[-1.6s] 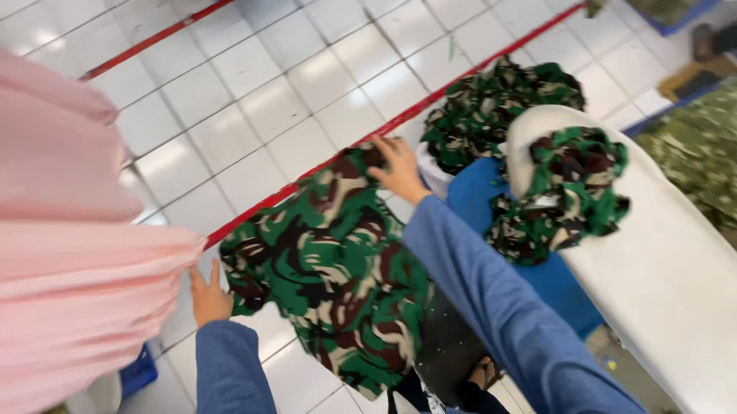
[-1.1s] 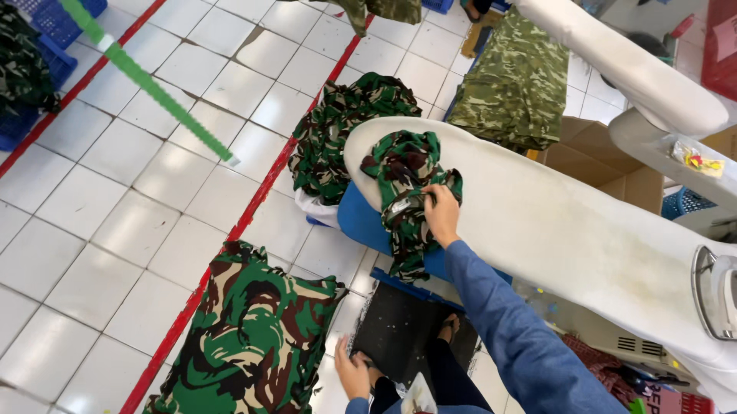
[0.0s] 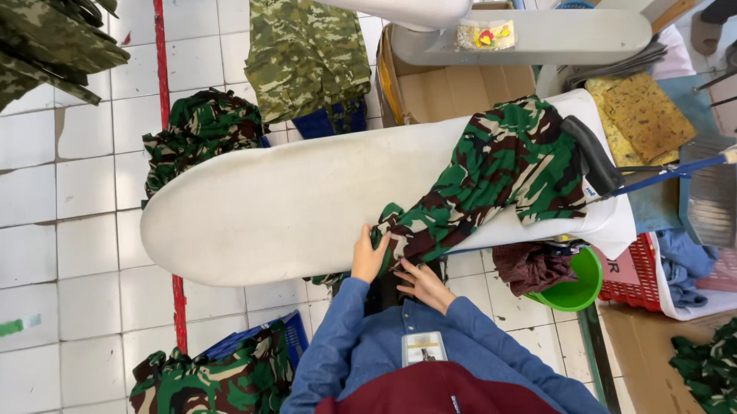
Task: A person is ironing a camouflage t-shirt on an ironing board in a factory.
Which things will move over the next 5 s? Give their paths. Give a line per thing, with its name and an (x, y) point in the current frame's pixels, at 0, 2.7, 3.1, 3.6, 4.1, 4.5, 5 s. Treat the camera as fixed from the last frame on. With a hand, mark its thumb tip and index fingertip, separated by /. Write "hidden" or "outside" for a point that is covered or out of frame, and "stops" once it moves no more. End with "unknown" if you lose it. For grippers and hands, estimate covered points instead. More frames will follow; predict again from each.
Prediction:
green camouflage t-shirt: (484, 178) outside (351, 107) (379, 42) (375, 174) (374, 194) (373, 170)
left hand: (393, 234)/(380, 235) outside (241, 142)/(253, 126) (222, 47)/(230, 35) (269, 242)/(276, 238) (272, 260)/(280, 255) (297, 200)/(268, 178)
right hand: (399, 260)/(415, 266) outside (502, 86)/(513, 78) (524, 19)/(531, 13) (501, 212)/(500, 210) (498, 236)/(494, 228) (456, 175)/(484, 158)

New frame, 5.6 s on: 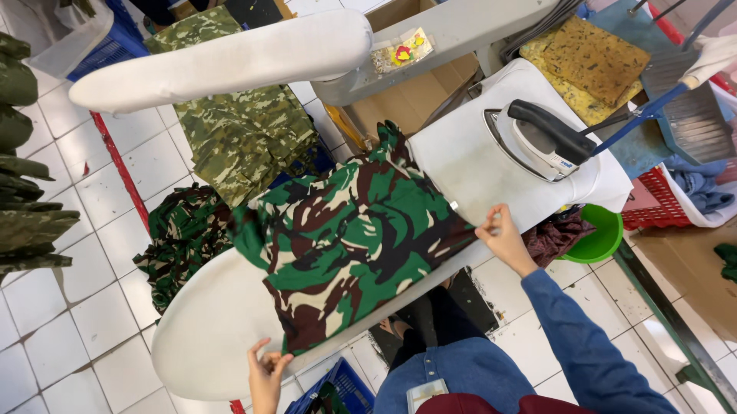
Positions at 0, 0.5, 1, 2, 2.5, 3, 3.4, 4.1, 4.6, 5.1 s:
green camouflage t-shirt: (351, 241) (351, 232) (346, 230) (363, 239) (363, 239) (353, 239) (351, 238) (368, 226) (356, 247) (372, 241)
steam iron with black handle: (539, 140) (539, 140) (539, 140) (536, 161) (472, 199) (401, 236) (306, 266) (351, 324) (458, 213) (511, 208)
left hand: (292, 358)/(270, 345) (394, 181)/(407, 166) (426, 131)/(424, 127) (483, 212)/(474, 193) (324, 310)/(310, 298) (260, 249)/(253, 255) (298, 296)/(282, 303) (336, 349)/(324, 369) (312, 313)/(297, 309) (345, 302)/(331, 304)
right hand: (478, 237)/(490, 225) (464, 254)/(483, 241) (471, 250)/(480, 250) (511, 157)/(524, 166) (455, 186)/(461, 184) (398, 252)/(398, 243) (302, 283)/(304, 270) (341, 351)/(345, 334) (444, 193)/(450, 199) (499, 181)/(505, 183)

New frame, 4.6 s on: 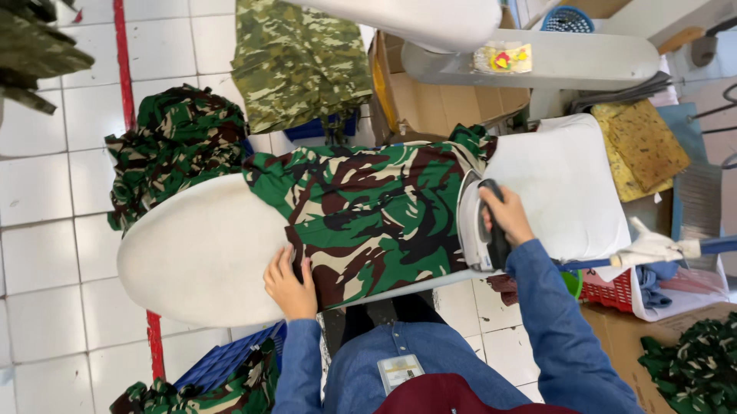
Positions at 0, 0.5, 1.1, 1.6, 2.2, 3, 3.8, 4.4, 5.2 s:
green camouflage t-shirt: (374, 219) (385, 219) (380, 225) (381, 224) (384, 222) (380, 218) (378, 219) (366, 274) (359, 258)
steam iron with black handle: (484, 224) (527, 239) (573, 207) (573, 207) (528, 239) (466, 257) (585, 209) stops
left hand: (307, 266)/(292, 256) (338, 266)/(324, 264) (304, 305)/(289, 302) (293, 310)/(281, 317) (292, 322)/(296, 323) (279, 318)/(279, 321) (267, 299)/(269, 304) (312, 290)/(309, 280) (437, 231)/(442, 216)
right hand: (480, 201)/(481, 209) (530, 210)/(532, 215) (463, 275)/(478, 275) (515, 281)/(523, 281) (526, 251)/(525, 244) (450, 261)/(454, 247) (485, 272)/(491, 278) (462, 270)/(470, 262) (435, 217)/(451, 213)

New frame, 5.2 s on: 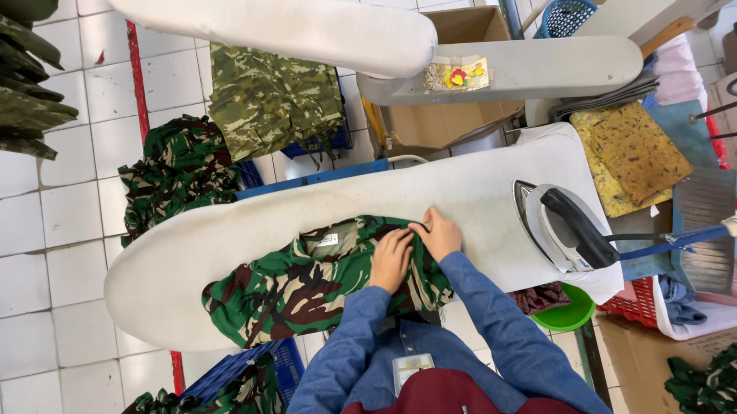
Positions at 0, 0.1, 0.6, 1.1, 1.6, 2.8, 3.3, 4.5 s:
green camouflage t-shirt: (334, 278) (335, 276) (339, 280) (332, 277) (318, 276) (336, 280) (328, 277) (327, 278)
steam iron with black handle: (562, 228) (562, 228) (562, 228) (491, 295) (403, 281) (372, 209) (375, 288) (331, 237)
left hand: (411, 249)/(415, 235) (419, 254)/(423, 234) (426, 278)/(425, 251) (413, 253)/(425, 238) (420, 223)/(415, 222) (317, 246)/(308, 244) (309, 234)/(303, 227) (264, 252)/(267, 253)
right hand: (413, 233)/(429, 228) (414, 257)/(433, 239) (537, 217)/(540, 194) (492, 277)/(492, 260) (412, 253)/(415, 244) (358, 185)/(362, 193) (356, 299)/(360, 298) (313, 246)/(322, 244)

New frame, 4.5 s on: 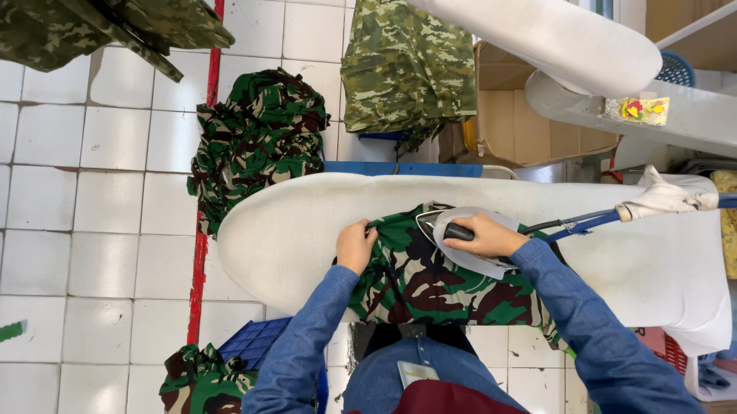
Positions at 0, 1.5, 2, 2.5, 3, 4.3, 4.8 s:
green camouflage t-shirt: (438, 276) (450, 274) (461, 261) (463, 266) (465, 273) (459, 276) (465, 280)
steam iron with black handle: (472, 238) (422, 236) (444, 273) (419, 294) (542, 276) (534, 280) (534, 280)
left hand: (376, 235)/(374, 236) (363, 231)/(360, 234) (358, 229)/(352, 232) (337, 278)/(312, 275) (424, 262)/(433, 256) (422, 277)/(415, 257) (453, 267)/(445, 258)
right hand: (449, 243)/(453, 243) (390, 250)/(403, 247) (413, 266)/(425, 276) (387, 312)/(403, 310) (501, 268)/(502, 259) (449, 324)/(451, 324) (514, 294)/(519, 281)

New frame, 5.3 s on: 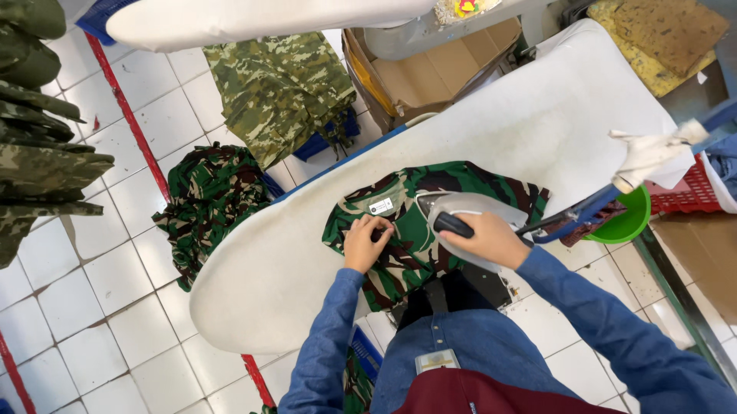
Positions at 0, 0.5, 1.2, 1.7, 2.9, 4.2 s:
green camouflage t-shirt: (415, 236) (423, 224) (426, 224) (430, 220) (433, 221) (410, 238)
steam iron with black handle: (474, 228) (462, 289) (458, 288) (458, 286) (473, 282) (508, 205)
left hand: (393, 235)/(390, 235) (380, 234)/(384, 232) (382, 227)/(378, 229) (394, 230)/(381, 222) (382, 223)/(377, 222) (474, 161)/(468, 161)
right hand: (445, 239)/(452, 231) (433, 297)/(453, 306) (432, 303)/(446, 305) (428, 298)/(446, 305) (451, 300)/(474, 305) (491, 200)/(511, 208)

